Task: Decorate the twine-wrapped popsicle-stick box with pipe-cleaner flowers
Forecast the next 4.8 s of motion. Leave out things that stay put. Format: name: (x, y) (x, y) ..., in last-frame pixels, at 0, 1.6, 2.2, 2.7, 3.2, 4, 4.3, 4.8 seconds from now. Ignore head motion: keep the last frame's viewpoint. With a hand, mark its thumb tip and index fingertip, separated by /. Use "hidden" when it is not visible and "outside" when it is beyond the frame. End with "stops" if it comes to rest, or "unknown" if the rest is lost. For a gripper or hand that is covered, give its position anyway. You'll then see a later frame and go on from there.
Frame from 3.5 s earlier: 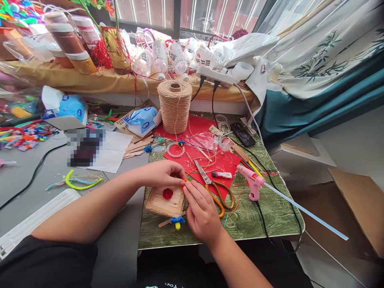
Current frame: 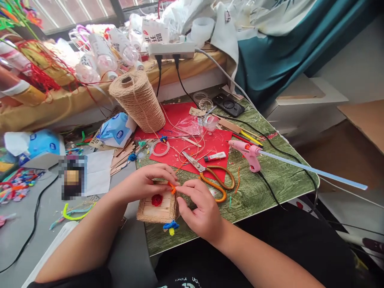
pink hot glue gun with long glue stick: (248, 153) (252, 160) (207, 190) (208, 190) (208, 190) (209, 191) (222, 190) (269, 153)
left hand: (171, 188)/(176, 186) (172, 181)/(170, 184) (171, 181)/(171, 184) (172, 181)/(171, 184) (171, 181)/(172, 185) (173, 186)/(175, 187) (172, 185)/(170, 187) (177, 184)/(172, 186)
right hand: (183, 199)/(175, 188) (243, 168)/(238, 159) (200, 200)/(199, 195) (200, 200)/(200, 196) (200, 200)/(197, 198) (201, 200)/(198, 195) (212, 198)/(203, 187) (257, 156)/(252, 154)

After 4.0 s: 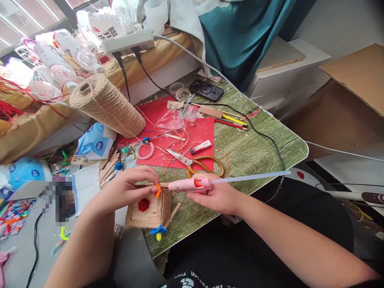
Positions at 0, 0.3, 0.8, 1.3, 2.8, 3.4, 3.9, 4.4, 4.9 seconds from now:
orange pipe-cleaner flower: (158, 190) (159, 191) (160, 190) (161, 190) (160, 190) (160, 191) (159, 193) (161, 193) (141, 211)
pink hot glue gun with long glue stick: (193, 185) (203, 182) (247, 133) (230, 134) (229, 138) stops
left hand: (156, 188)/(159, 189) (156, 187)/(154, 190) (160, 185)/(157, 188) (161, 187)/(157, 187) (159, 190)/(154, 190) (158, 190)/(155, 191) (155, 190)/(156, 184) (145, 205)/(146, 183) (136, 221)/(144, 183)
right hand: (187, 196)/(185, 191) (195, 192)/(186, 183) (236, 139)/(233, 137) (224, 140)/(219, 141) (158, 193)/(159, 186) (159, 192)/(165, 176) (155, 228)/(166, 179) (166, 225)/(161, 185) (164, 219)/(150, 198)

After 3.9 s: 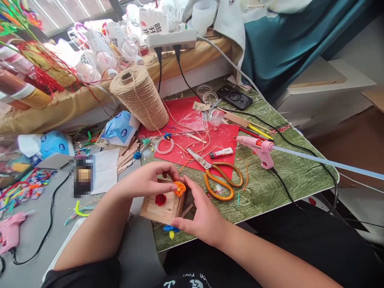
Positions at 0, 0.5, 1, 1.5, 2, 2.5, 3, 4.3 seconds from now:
twine-wrapped popsicle-stick box: (163, 205) (164, 204) (171, 199) stops
orange pipe-cleaner flower: (179, 189) (178, 190) (163, 203) (158, 205) (159, 207) (159, 206) (157, 208) (160, 201)
left hand: (177, 186)/(177, 180) (163, 197)/(164, 176) (158, 212)/(168, 177) (156, 210)/(166, 181) (155, 209)/(159, 203) (155, 210)/(159, 204) (154, 211)/(160, 206) (159, 210)/(156, 196)
right hand: (171, 223)/(185, 177) (178, 221)/(180, 182) (182, 216)/(178, 193) (180, 218)/(170, 198) (182, 218)/(172, 197) (182, 218)/(172, 196) (182, 217)/(171, 197) (182, 215)/(174, 192)

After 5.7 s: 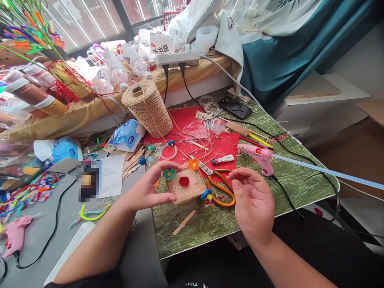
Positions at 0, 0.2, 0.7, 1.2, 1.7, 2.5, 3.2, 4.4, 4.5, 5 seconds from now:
twine-wrapped popsicle-stick box: (186, 185) (186, 187) (185, 187) (175, 191) stops
orange pipe-cleaner flower: (193, 164) (187, 164) (188, 164) (187, 166) (184, 164) (184, 167) stops
left hand: (175, 199)/(177, 169) (180, 193)/(179, 162) (179, 206)/(177, 163) (183, 187)/(190, 174) (183, 187)/(190, 173) (181, 187)/(188, 175) (184, 166)/(186, 167) (183, 173)/(188, 165) stops
right hand: (235, 182)/(237, 174) (229, 184)/(229, 180) (236, 192)/(239, 192) (196, 168)/(191, 161) (185, 164)/(186, 164) (185, 163)/(186, 162) (187, 167)/(190, 167) (189, 173)/(189, 166) (189, 173)/(189, 166) (185, 175)/(189, 165)

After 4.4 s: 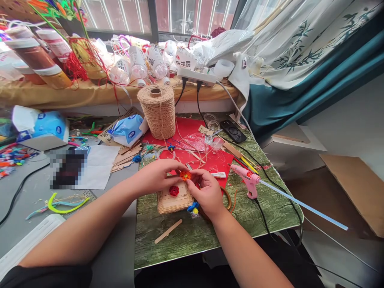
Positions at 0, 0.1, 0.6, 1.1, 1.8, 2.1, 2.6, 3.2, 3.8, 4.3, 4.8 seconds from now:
twine-wrapped popsicle-stick box: (175, 195) (175, 195) (175, 195) (175, 195) (175, 195) (175, 195) (175, 195) (183, 196) (196, 185) (191, 188) (186, 189)
orange pipe-cleaner flower: (186, 175) (186, 175) (186, 176) (186, 175) (186, 175) (186, 175) (187, 176) (186, 175) (178, 162) (174, 164) (172, 166)
left hand: (182, 180)/(187, 173) (182, 179)/(187, 173) (182, 178)/(186, 173) (182, 180)/(185, 174) (181, 180)/(186, 172) (186, 174)/(188, 169) (190, 177)/(185, 177) (176, 219)/(183, 168) (170, 208)/(167, 154) (165, 214)/(168, 164) (166, 216)/(170, 165)
right hand: (188, 181)/(189, 174) (188, 181)/(189, 174) (184, 182)/(189, 173) (184, 181)/(188, 173) (185, 182)/(189, 173) (189, 177)/(189, 173) (189, 176)/(189, 174) (193, 178)/(187, 170) (200, 212)/(204, 165) (196, 216)/(203, 168) unknown

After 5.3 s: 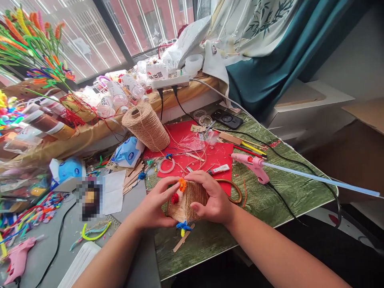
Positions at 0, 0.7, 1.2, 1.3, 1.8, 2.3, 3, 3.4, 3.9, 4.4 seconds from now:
twine-wrapped popsicle-stick box: (187, 202) (188, 203) (187, 203) (187, 203) (187, 203) (187, 202) (177, 204) (176, 205) (174, 206) (170, 208)
orange pipe-cleaner flower: (182, 185) (182, 185) (182, 186) (181, 186) (183, 186) (183, 196) (178, 188) (182, 186) (182, 187) (179, 188)
left hand: (179, 218)/(181, 185) (178, 216)/(181, 184) (177, 214)/(181, 185) (178, 215)/(181, 184) (178, 215)/(182, 184) (178, 213)/(184, 198) (165, 213)/(179, 189) (167, 218)/(182, 188) (168, 221)/(181, 189) (171, 235)/(173, 185)
right hand: (190, 207)/(186, 180) (194, 189)/(187, 177) (193, 189)/(186, 183) (192, 189)/(185, 183) (194, 185)/(190, 182) (202, 172)/(205, 173) (204, 169)/(203, 171) (202, 168)/(204, 168) (203, 170)/(207, 172) (356, 262)/(375, 269)

